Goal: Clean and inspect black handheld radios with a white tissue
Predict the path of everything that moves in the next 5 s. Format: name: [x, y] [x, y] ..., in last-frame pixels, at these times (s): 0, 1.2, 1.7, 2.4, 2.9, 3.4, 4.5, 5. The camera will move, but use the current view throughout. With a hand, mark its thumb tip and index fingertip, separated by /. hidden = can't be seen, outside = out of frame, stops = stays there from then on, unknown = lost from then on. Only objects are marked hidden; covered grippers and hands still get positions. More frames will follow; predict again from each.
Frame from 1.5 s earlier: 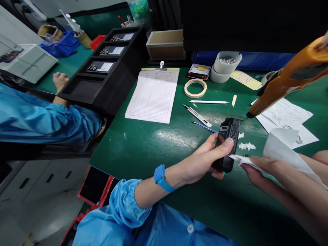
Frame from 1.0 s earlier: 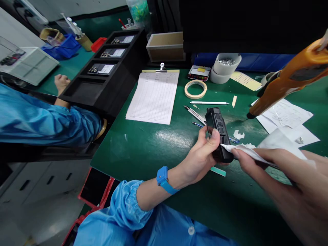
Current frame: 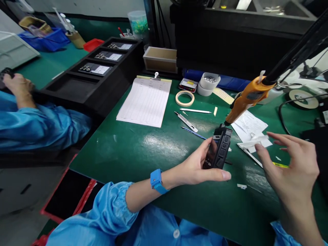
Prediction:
white tissue: [255, 143] [248, 140] stops
left hand: [242, 184]/[229, 145] [239, 181]/[214, 131] [230, 178]/[215, 132] [231, 181]/[217, 131] [231, 182]/[216, 133] [234, 183]/[214, 133] [240, 187]/[214, 131] [240, 182]/[213, 130]
right hand: [251, 144]/[261, 134] [218, 160]/[214, 140] [215, 160]/[215, 139] [217, 161]/[215, 145] [217, 160]/[213, 144] [220, 161]/[213, 143] [217, 165]/[214, 137] [217, 163]/[218, 137]

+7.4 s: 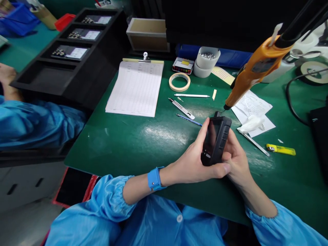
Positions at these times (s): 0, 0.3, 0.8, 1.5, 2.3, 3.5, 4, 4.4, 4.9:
black handheld radio: [216, 141] [218, 140] [218, 143] [219, 146] [221, 148] [219, 146] [222, 143] [223, 143] [219, 138]
left hand: [235, 172]/[207, 118] [236, 166]/[206, 114] [240, 168]/[215, 118] [241, 182]/[217, 123] [239, 190]/[219, 123] [234, 180]/[219, 122] [233, 166]/[219, 123] [228, 157]/[220, 124] [219, 142]/[215, 126]
right hand: [221, 153]/[215, 120] [232, 149]/[216, 122] [225, 152]/[216, 121] [217, 157]/[217, 120] [213, 157]/[231, 117] [215, 157]/[230, 116] [223, 163]/[234, 117] [220, 165]/[241, 121] [218, 157]/[224, 135]

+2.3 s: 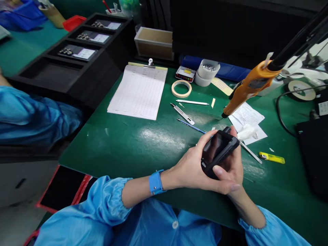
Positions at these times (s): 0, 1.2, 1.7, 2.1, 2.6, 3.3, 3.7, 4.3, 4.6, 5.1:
black handheld radio: [219, 152] [218, 151] [220, 148] [222, 148] [219, 143] [229, 163] stops
left hand: [236, 194]/[218, 129] [231, 184]/[218, 128] [231, 170]/[218, 129] [226, 161]/[218, 130] [220, 147]/[214, 131] [228, 164]/[223, 152] [231, 163]/[223, 153] [229, 165]/[225, 154] stops
right hand: [212, 161]/[229, 124] [214, 161]/[228, 123] [221, 166]/[232, 124] [218, 169]/[239, 128] [217, 161]/[224, 141] [249, 168]/[233, 155] [234, 170]/[234, 154] stops

